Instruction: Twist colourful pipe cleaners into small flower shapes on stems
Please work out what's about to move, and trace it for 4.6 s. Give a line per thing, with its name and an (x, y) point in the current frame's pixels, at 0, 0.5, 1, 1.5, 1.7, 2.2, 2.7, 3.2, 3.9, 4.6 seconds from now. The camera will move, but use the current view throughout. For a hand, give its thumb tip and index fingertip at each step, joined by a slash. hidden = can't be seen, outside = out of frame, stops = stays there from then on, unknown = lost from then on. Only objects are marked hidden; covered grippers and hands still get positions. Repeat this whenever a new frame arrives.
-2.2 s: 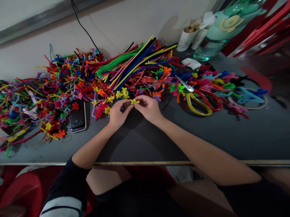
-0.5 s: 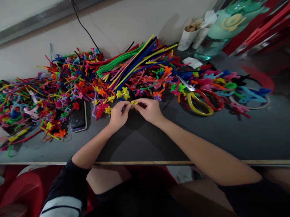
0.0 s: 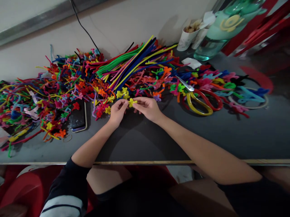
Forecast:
yellow pipe cleaner flower: (132, 103) (131, 104) (132, 104) (131, 104) (130, 104) (130, 105) (131, 105) (129, 96) (125, 93) (125, 93)
left hand: (128, 101)/(129, 104) (129, 104)/(129, 103) (129, 104)/(130, 104) (129, 104)/(129, 102) (128, 104)/(128, 102) (130, 104)/(130, 104) (131, 104)/(131, 104) (116, 96)/(127, 96) (111, 95)/(127, 92) (134, 111)/(133, 97)
right hand: (132, 104)/(130, 101) (132, 105)/(129, 104) (131, 106)/(131, 107) (131, 104)/(129, 108) (133, 104)/(131, 96) (132, 104)/(131, 105) (133, 104)/(132, 105) (136, 100)/(135, 100) (136, 100)/(135, 99) (140, 97)/(137, 97)

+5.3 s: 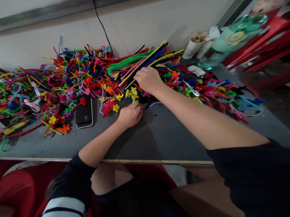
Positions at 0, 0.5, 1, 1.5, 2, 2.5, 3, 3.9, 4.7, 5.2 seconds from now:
yellow pipe cleaner: (142, 72) (170, 18) (186, 101) (185, 102) (184, 104) (180, 108) (176, 108) (180, 111) (180, 111) (188, 112)
left hand: (141, 111)/(142, 109) (140, 111)/(141, 108) (136, 105)/(136, 101) (143, 107)/(144, 107) (147, 107)/(146, 108) (146, 109)/(147, 108) (141, 106)/(144, 103) (139, 105)/(145, 101) (139, 109)/(144, 106) (140, 112)/(145, 111)
right hand: (136, 78)/(134, 82) (180, 12)/(161, 16) (157, 101)/(156, 101) (154, 101)/(149, 101) (153, 98)/(150, 98) (149, 101)/(145, 101) (146, 106)/(141, 105) (145, 107)/(147, 110) (144, 112)/(143, 115) (147, 116)/(144, 117)

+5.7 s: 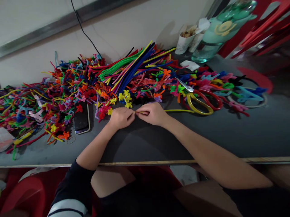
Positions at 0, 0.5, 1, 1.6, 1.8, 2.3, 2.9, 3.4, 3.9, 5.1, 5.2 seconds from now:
yellow pipe cleaner: (166, 111) (171, 112) (164, 110) (172, 112) (163, 114) (168, 114) (164, 115) (163, 108) (140, 101) (135, 107) (134, 106)
left hand: (134, 113)/(131, 117) (132, 112)/(134, 111) (131, 107)/(131, 117) (134, 117)/(130, 120) (130, 113)/(127, 120) (133, 105)/(133, 108) (132, 104)/(133, 107) (131, 103)/(130, 110) (135, 107)/(133, 112) (133, 104)/(132, 110) (132, 104)/(131, 112)
right hand: (136, 114)/(135, 116) (135, 114)/(135, 115) (136, 111)/(133, 113) (135, 119)/(134, 119) (131, 117)/(131, 117) (134, 107)/(135, 111) (132, 111)/(133, 116) (137, 110)/(135, 112) (145, 98)/(143, 97) (132, 111)/(132, 109) (132, 111)/(133, 109)

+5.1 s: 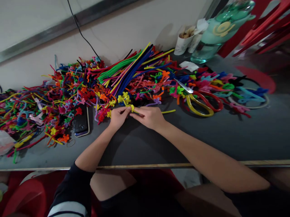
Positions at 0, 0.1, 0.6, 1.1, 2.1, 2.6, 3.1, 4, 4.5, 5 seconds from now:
yellow pipe cleaner: (134, 110) (133, 109) (136, 113) (137, 117) (136, 117) (136, 114) (134, 114) (136, 110) (136, 104) (136, 112)
left hand: (132, 107)/(131, 113) (131, 106)/(131, 114) (129, 111)/(136, 108) (132, 116)/(136, 115) (133, 116)/(132, 117) (136, 113)/(131, 121) (135, 109)/(132, 115) (133, 109)/(134, 110) (131, 106)/(131, 110) (136, 111)/(136, 115)
right hand: (131, 114)/(132, 111) (132, 113)/(132, 111) (137, 113)/(138, 117) (136, 117)/(138, 121) (136, 117)/(137, 120) (135, 115)/(136, 121) (135, 114)/(134, 117) (136, 110)/(135, 112) (143, 103)/(137, 101) (137, 107)/(136, 109)

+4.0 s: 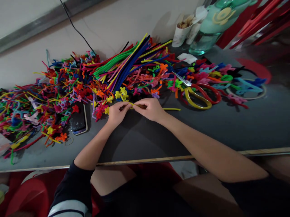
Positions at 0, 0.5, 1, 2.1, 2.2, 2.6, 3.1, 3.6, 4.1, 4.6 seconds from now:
scissors with yellow and red handles: (195, 90) (195, 90) (195, 90) (208, 75) (199, 82) (162, 112) (156, 116) (161, 110) (193, 90) (195, 91)
left hand: (130, 105)/(131, 106) (128, 102)/(128, 106) (134, 107)/(134, 111) (131, 106)/(131, 107) (130, 106)/(131, 108) (131, 105)/(132, 109) (133, 108)/(132, 112) (131, 105)/(131, 109) (131, 105)/(129, 108) (129, 104)/(127, 103)
right hand: (133, 106)/(132, 108) (140, 99)/(135, 97) (134, 103)/(134, 105) (198, 89)/(205, 88) unknown

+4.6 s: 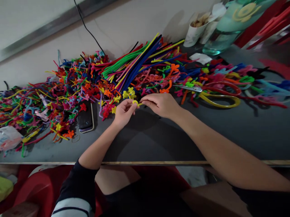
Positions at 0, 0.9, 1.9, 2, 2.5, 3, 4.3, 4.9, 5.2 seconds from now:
yellow pipe cleaner: (138, 104) (142, 106) (139, 107) (139, 107) (139, 105) (139, 108) (142, 111) (143, 112) (140, 107)
left hand: (138, 103)/(135, 103) (143, 108)/(144, 110) (138, 108)/(136, 107) (138, 108)/(136, 108) (137, 104)/(136, 106) (137, 105)/(137, 108) (134, 111)/(140, 107) (139, 112)/(137, 114) (135, 105)/(137, 109)
right hand: (142, 102)/(139, 103) (142, 103)/(139, 104) (139, 106)/(138, 109) (139, 107)/(138, 109) (138, 104)/(137, 109) (137, 108)/(138, 113) (141, 111)/(140, 112) (141, 114)/(140, 117) (141, 108)/(140, 112)

